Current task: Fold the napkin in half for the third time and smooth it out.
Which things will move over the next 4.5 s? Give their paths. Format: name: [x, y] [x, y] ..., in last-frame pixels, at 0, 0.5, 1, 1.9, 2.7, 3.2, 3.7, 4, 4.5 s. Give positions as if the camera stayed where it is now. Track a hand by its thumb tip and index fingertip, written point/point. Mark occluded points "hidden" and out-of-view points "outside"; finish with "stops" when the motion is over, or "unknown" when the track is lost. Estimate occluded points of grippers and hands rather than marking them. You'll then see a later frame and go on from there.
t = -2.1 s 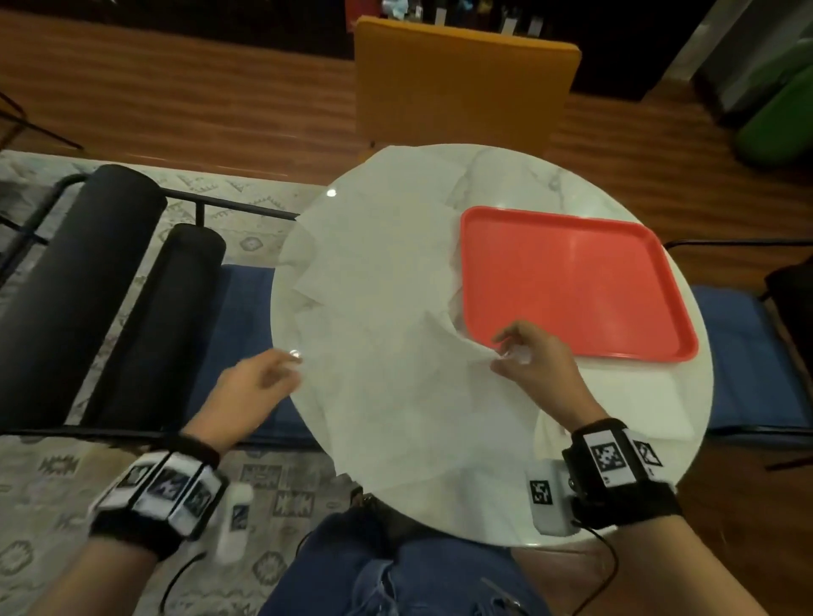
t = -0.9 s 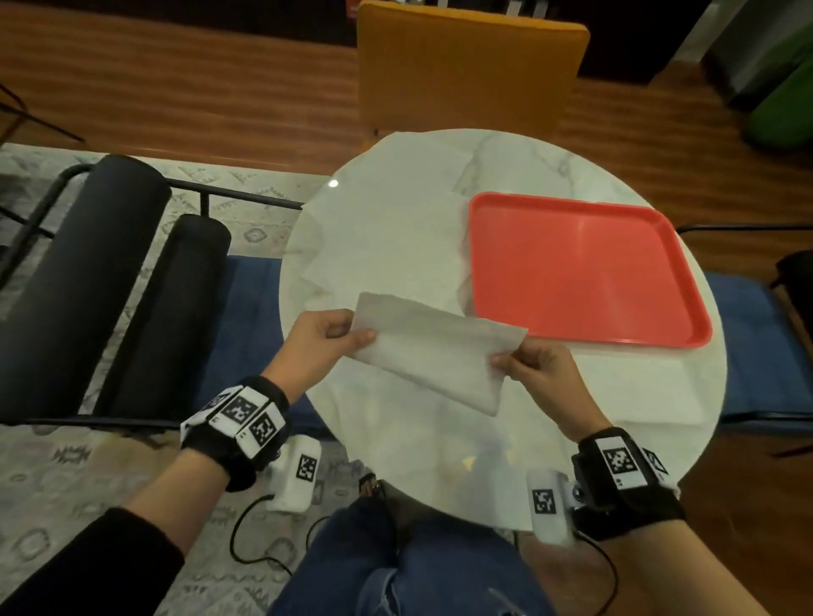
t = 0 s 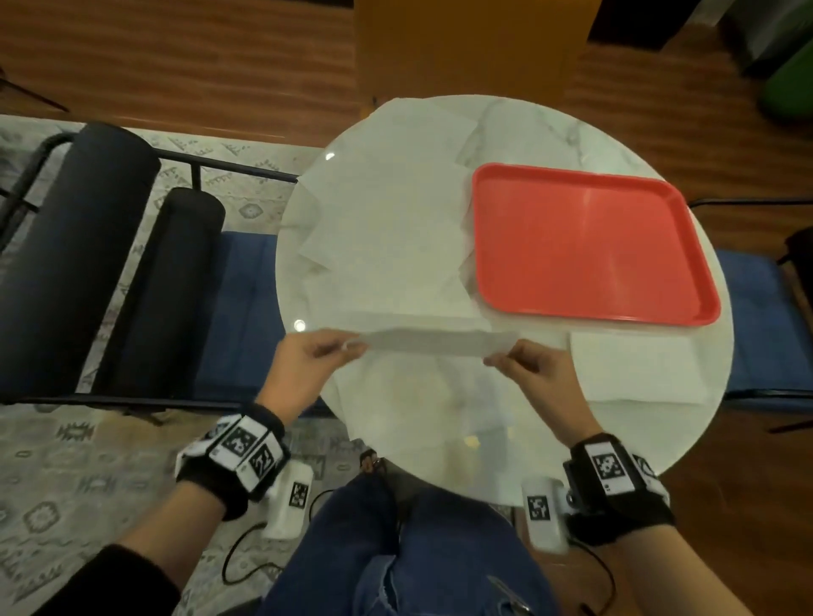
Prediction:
white paper napkin: [429, 345] [419, 367] [415, 371] [420, 362] [598, 360] [659, 372] [682, 358] [657, 364] [639, 365]
left hand: [361, 347]/[362, 341] [363, 366]/[353, 362] [393, 423]/[380, 382] [393, 409]/[385, 358] [580, 333]/[578, 329] [677, 342]/[671, 344] [646, 313]/[639, 319] [612, 325]/[605, 327] [404, 362]/[403, 356]
right hand: [491, 360]/[494, 370] [478, 365]/[480, 372] [392, 412]/[392, 369] [472, 385]/[469, 387] [671, 314]/[650, 318] [699, 345]/[691, 306] [743, 337]/[725, 342] [703, 346]/[700, 360] [672, 337]/[667, 327]

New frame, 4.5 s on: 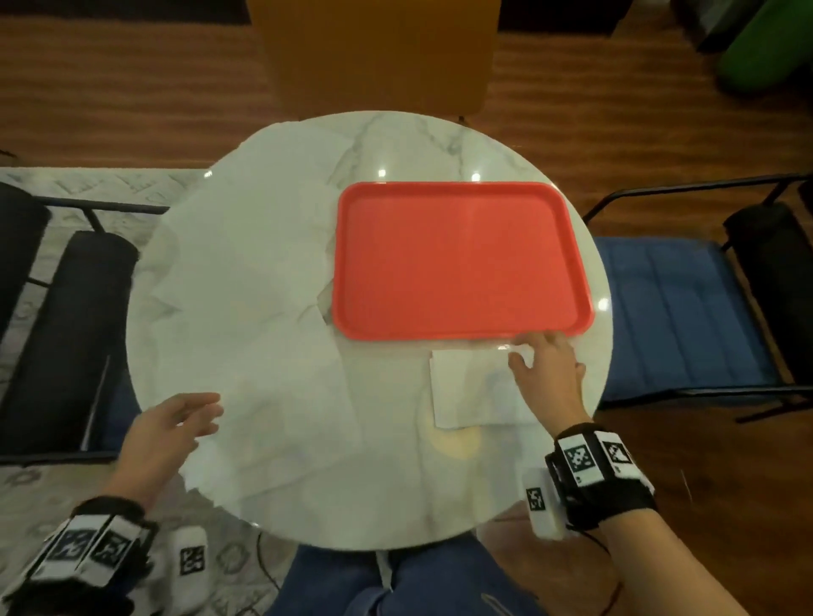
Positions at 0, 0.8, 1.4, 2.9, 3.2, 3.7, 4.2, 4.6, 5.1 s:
white paper napkin: [273, 400] [273, 400] [248, 386] [275, 381] [276, 409] [273, 405] [277, 405] [279, 394] [455, 383]
left hand: [215, 411]/[220, 403] outside [103, 407]/[112, 393] [194, 388]/[185, 387] [183, 422]/[205, 396] [240, 420]/[234, 380] [239, 422]/[229, 366] [254, 380]/[267, 354] [278, 363]/[286, 355]
right hand: [514, 355]/[513, 343] [279, 370]/[301, 363] [277, 333]/[287, 329] [322, 399]/[316, 393] [347, 412]/[324, 396] [248, 405]/[274, 366] [326, 383]/[333, 372] [293, 379]/[292, 384] [514, 384]/[503, 381]

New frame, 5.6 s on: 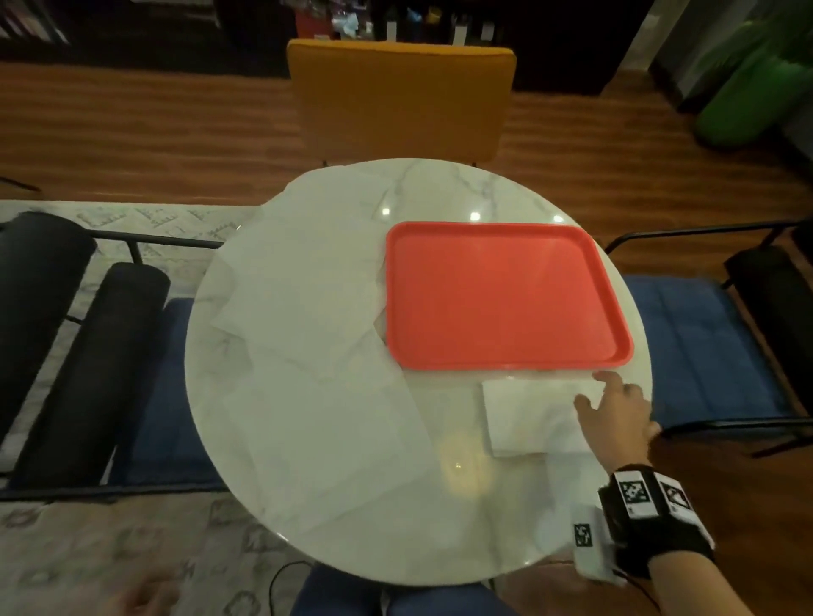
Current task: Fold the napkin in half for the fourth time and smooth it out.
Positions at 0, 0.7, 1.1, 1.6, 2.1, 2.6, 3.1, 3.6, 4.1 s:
white paper napkin: [333, 432] hidden hidden [371, 419] [369, 416] [343, 434] [336, 434] [336, 460] [331, 451]

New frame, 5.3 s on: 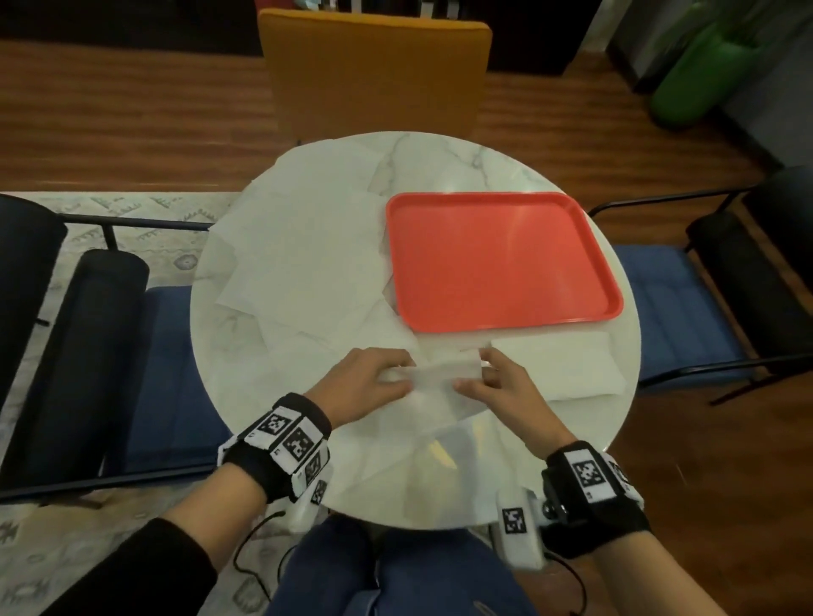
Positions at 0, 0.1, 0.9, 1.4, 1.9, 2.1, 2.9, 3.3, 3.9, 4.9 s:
white paper napkin: [434, 391] [454, 385] [555, 364] stops
white paper napkin: hidden hidden [352, 411] [352, 411] [353, 402] [355, 404] [377, 395] [358, 392] [351, 418] [350, 417]
left hand: [412, 383]/[415, 380] [444, 376]/[448, 367] unknown
right hand: [453, 380]/[457, 360] [492, 378]/[484, 372] unknown

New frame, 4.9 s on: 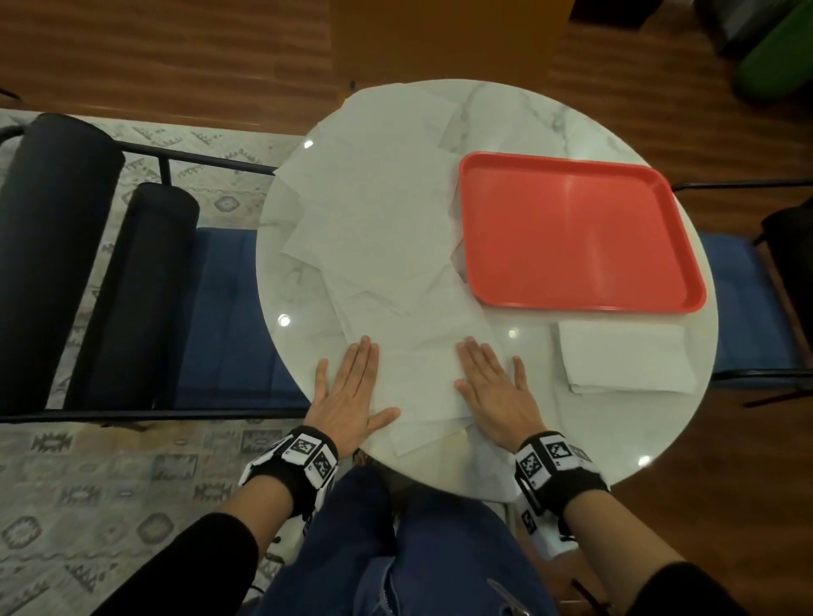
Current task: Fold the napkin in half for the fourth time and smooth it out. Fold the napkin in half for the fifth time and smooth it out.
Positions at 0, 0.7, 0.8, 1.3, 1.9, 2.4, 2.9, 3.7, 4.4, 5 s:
white paper napkin: [417, 384] [426, 386] [430, 385] [472, 387] [606, 347] [631, 354] stops
white paper napkin: hidden hidden hidden hidden [459, 392] [459, 392] [458, 391] [503, 366] [439, 360] [434, 383]
left hand: [398, 407]/[369, 346] [402, 406]/[375, 344] [402, 407]/[384, 340] [444, 357]/[442, 360] [470, 358]/[471, 344] [307, 542]/[312, 538] [307, 484]/[311, 476] [450, 352]/[440, 348] [387, 311]/[384, 305] [361, 405]/[381, 399]
right hand: [461, 379]/[463, 343] [471, 354]/[468, 345] [475, 354]/[472, 345] [500, 351]/[502, 346] [676, 346]/[674, 352] [588, 334]/[577, 325] [502, 355]/[507, 355] [547, 356]/[545, 363] [493, 313]/[497, 317] [502, 395]/[487, 390]

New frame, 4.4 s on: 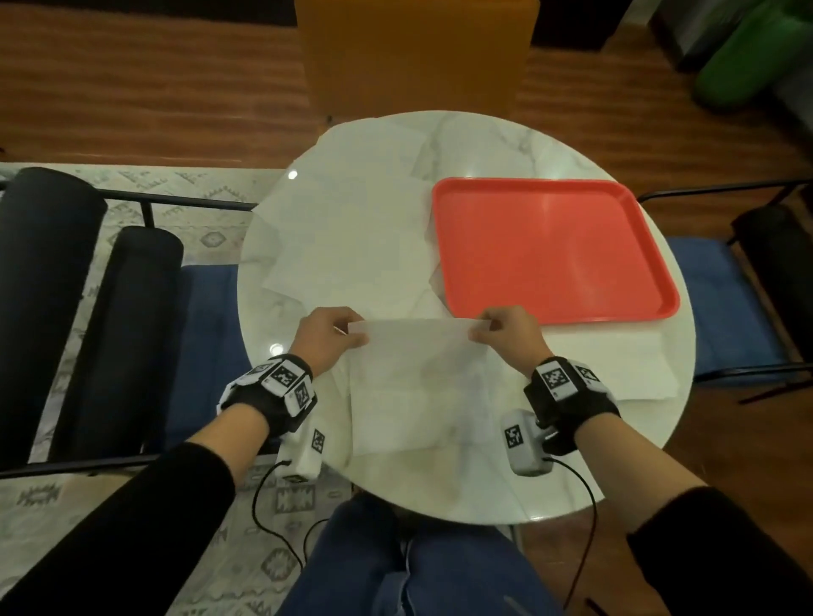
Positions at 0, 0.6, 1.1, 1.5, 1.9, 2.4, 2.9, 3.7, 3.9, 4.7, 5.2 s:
white paper napkin: [422, 384] [419, 407] [424, 397] [408, 407] [409, 407] [525, 379] [599, 367] [582, 362] [601, 365] stops
left hand: [368, 339]/[364, 333] [347, 435]/[367, 428] [385, 429]/[351, 371] [385, 430]/[349, 368] [393, 430]/[350, 365] [496, 373]/[493, 372] [485, 385]/[483, 379] [532, 371]/[521, 374] [551, 376]/[522, 362] unknown
right hand: [472, 334]/[475, 337] [488, 414]/[472, 411] [362, 422]/[362, 378] [453, 395]/[456, 359] [462, 389]/[464, 374] [567, 372]/[559, 370] [655, 361]/[648, 363] [649, 367]/[643, 358] [666, 372]/[667, 353] unknown

